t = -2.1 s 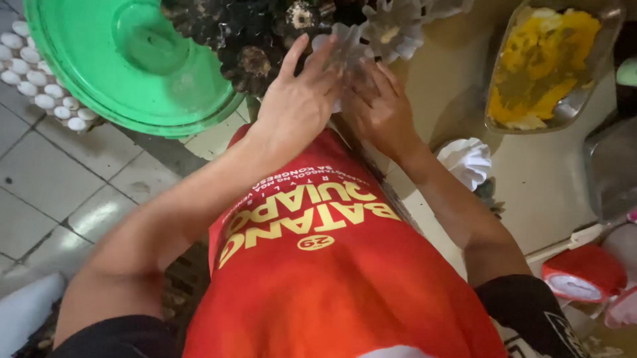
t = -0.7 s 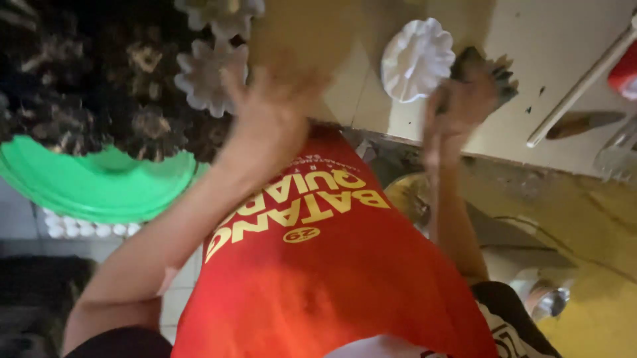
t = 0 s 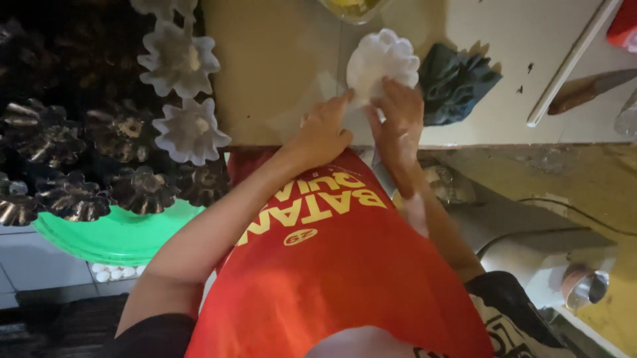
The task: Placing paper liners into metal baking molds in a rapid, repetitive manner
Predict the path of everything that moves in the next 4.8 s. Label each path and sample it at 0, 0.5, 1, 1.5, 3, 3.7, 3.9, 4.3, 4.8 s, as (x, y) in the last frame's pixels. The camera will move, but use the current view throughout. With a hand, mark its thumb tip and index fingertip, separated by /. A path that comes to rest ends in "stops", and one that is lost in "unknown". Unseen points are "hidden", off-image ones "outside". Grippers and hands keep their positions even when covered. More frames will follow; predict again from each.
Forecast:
white fluted paper liner: (378, 68) outside outside (282, 30) (206, 185) (200, 187) stops
white fluted paper liner: hidden hidden hidden hidden hidden (413, 86) outside outside outside
left hand: (347, 132)/(353, 92) (336, 81)/(320, 31) (324, 47)/outside (270, 168)/(277, 133) (201, 235)/(210, 217) (315, 138)/(325, 91) (332, 71)/(312, 29) (317, 37)/outside (257, 45)/outside
right hand: (367, 102)/(374, 101) (480, 13)/outside outside (274, 29)/(260, 13) (342, 131)/(343, 121) (416, 95)/(424, 90) outside outside outside

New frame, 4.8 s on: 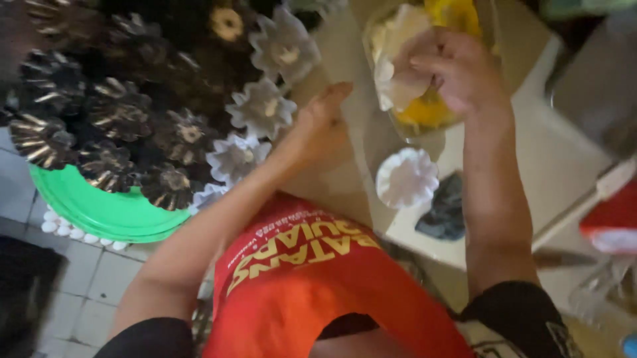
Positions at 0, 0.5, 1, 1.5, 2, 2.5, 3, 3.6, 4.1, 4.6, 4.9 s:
white fluted paper liner: (401, 58) outside outside outside hidden hidden hidden hidden hidden outside outside
white fluted paper liner: hidden hidden hidden hidden hidden (417, 182) (480, 93) (407, 80) (276, 9) (227, 33) (234, 31)
left hand: (332, 125)/(349, 88) outside outside outside (341, 119)/(339, 94) (359, 178)/(379, 159) (380, 136)/(383, 99) (376, 139)/(386, 100) (180, 91)/(168, 31) (199, 50)/(204, 53) (208, 47)/(215, 36)
right hand: (412, 60)/(411, 49) outside outside (431, 33)/(427, 20) (454, 216)/(460, 214) (404, 204)/(407, 201) (466, 112)/(479, 103) (409, 87)/(417, 83) (277, 31)/(259, 34) (237, 42)/(233, 44) (248, 67)/(228, 36)

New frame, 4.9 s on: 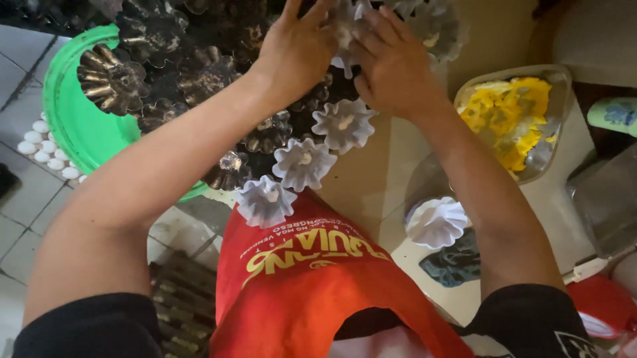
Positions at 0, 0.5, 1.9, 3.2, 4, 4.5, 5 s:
white fluted paper liner: hidden hidden (571, 205) (359, 85) (298, 74) (308, 82) (315, 78)
left hand: (323, 43)/(333, 35) (318, 48)/(341, 38) (425, 163)/(446, 140) (217, 121)/(247, 68) (278, 104)/(287, 86) (283, 111)/(304, 102) (361, 188)/(423, 197)
right hand: (357, 77)/(351, 43) (383, 75)/(383, 49) (558, 223)/(567, 227) (373, 120)/(345, 107) (292, 124)/(295, 97) (470, 217)/(490, 210) (432, 237)/(451, 238)

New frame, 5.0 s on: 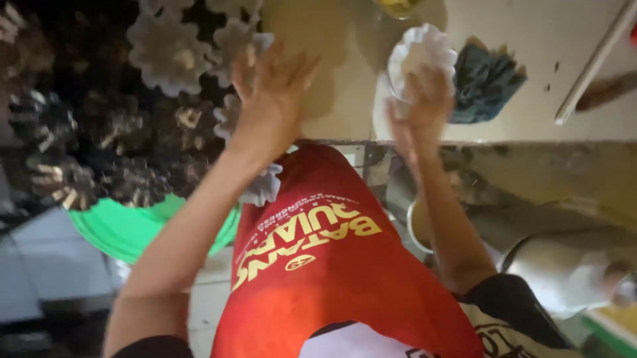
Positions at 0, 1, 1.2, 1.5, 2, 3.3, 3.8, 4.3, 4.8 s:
white fluted paper liner: (420, 62) (464, 15) outside outside outside outside outside outside outside
white fluted paper liner: hidden hidden hidden hidden hidden hidden hidden (426, 46) outside
left hand: (263, 106)/(320, 62) (346, 30)/outside (334, 29)/(334, 9) (348, 19)/outside (324, 34)/outside outside outside (312, 62)/(337, 8) (338, 33)/outside
right hand: (405, 94)/(416, 76) (473, 6)/(474, 5) outside outside outside outside (343, 2)/outside (405, 84)/(407, 74) outside

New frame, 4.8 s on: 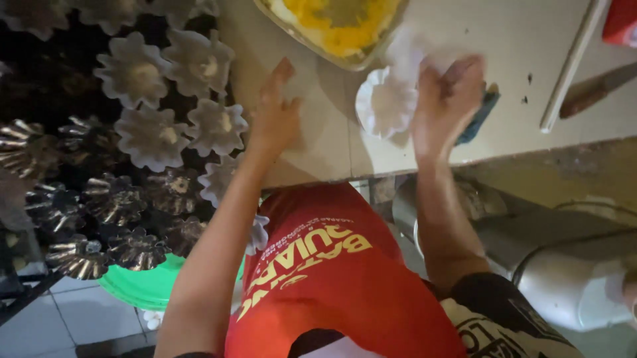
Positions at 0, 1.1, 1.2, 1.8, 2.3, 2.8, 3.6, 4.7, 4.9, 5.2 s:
white fluted paper liner: (413, 55) outside outside outside outside outside outside outside outside hidden
white fluted paper liner: hidden hidden hidden hidden hidden hidden (385, 104) outside outside outside
left hand: (298, 100)/(279, 70) (247, 95)/(249, 53) (188, 120)/(194, 71) outside outside outside (233, 166)/(243, 130) (304, 67)/(290, 26) (293, 67)/(297, 27) (257, 97)/(248, 49)
right hand: (427, 61)/(439, 74) outside outside outside outside outside (365, 136)/(380, 114) outside (298, 2)/outside outside

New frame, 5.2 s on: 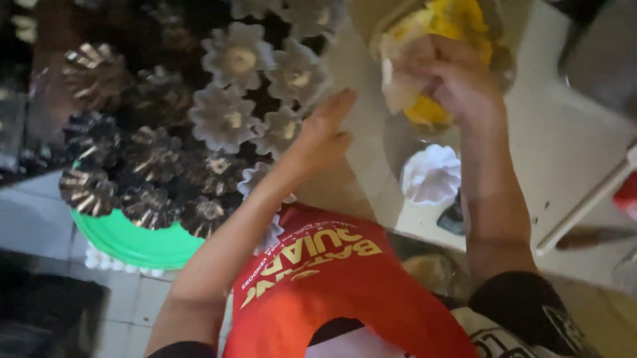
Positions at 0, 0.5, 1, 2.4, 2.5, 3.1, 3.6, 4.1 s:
white fluted paper liner: (403, 68) (147, 44) (165, 27) (181, 29) (182, 23) (171, 36) stops
white fluted paper liner: hidden hidden hidden hidden hidden hidden (441, 184) (478, 89)
left hand: (339, 135)/(352, 93) (100, 116)/(80, 60) (153, 65)/(158, 50) (166, 48)/(169, 27) (163, 60)/(180, 31) (121, 124)/(128, 82) (315, 172)/(347, 156) (382, 136)/(384, 100)
right hand: (407, 64)/(419, 52) (156, 55)/(154, 61) (178, 48)/(156, 56) (418, 168)/(414, 167) (448, 197)/(465, 198) (406, 197)/(423, 189) (417, 198)/(419, 200) (472, 103)/(478, 89)

